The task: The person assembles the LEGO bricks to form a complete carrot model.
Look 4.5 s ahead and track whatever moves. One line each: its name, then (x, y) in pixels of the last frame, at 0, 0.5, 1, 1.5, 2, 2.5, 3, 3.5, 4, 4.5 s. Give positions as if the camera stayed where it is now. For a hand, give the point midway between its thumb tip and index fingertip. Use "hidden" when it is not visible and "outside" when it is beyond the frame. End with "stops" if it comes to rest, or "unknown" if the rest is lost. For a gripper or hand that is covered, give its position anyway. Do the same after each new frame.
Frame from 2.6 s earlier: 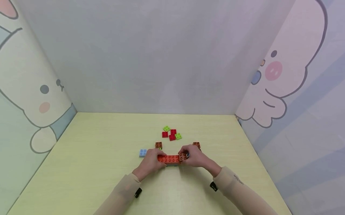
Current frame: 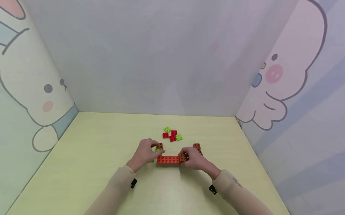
brown square brick: (160, 146) (160, 146) (160, 145) (161, 145) (161, 142) (157, 145) (158, 153) (160, 156) stops
left hand: (162, 150) (161, 147) (162, 148) (162, 150) (163, 145) (160, 149) (162, 156) (163, 160) stops

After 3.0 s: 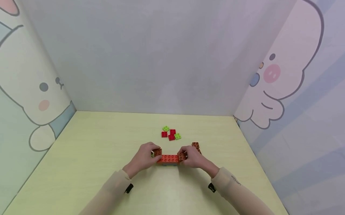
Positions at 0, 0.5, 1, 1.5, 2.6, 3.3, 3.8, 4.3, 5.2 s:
right hand: (179, 162) (179, 162) (180, 162) (179, 161) (179, 162) (179, 161) (179, 161) (180, 161) (189, 160)

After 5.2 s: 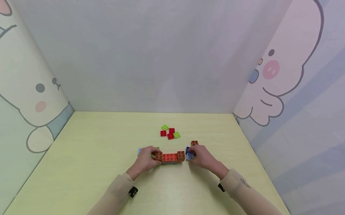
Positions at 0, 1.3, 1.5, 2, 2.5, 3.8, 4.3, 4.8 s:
light blue square brick: (190, 156) (191, 154) (191, 149) (183, 145) (177, 148) (174, 155) stops
right hand: (188, 159) (189, 157) (189, 152) (180, 147) (174, 151) (171, 158) stops

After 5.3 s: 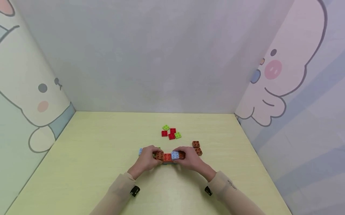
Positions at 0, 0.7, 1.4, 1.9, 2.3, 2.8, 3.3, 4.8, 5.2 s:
light blue square brick: (141, 151) (141, 151) (141, 151) (141, 151) (142, 152) (140, 149) (149, 147) (167, 155) (168, 155)
left hand: (162, 159) (162, 159) (152, 153) (143, 155) (142, 155) (140, 151) (150, 149) (169, 158) (170, 158)

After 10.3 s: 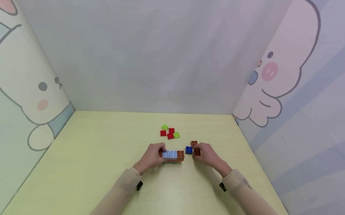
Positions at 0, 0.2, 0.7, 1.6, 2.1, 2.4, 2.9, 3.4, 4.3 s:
brown square brick: (197, 152) (196, 148) (188, 148) (179, 151) stops
right hand: (194, 155) (193, 152) (185, 150) (175, 154) stops

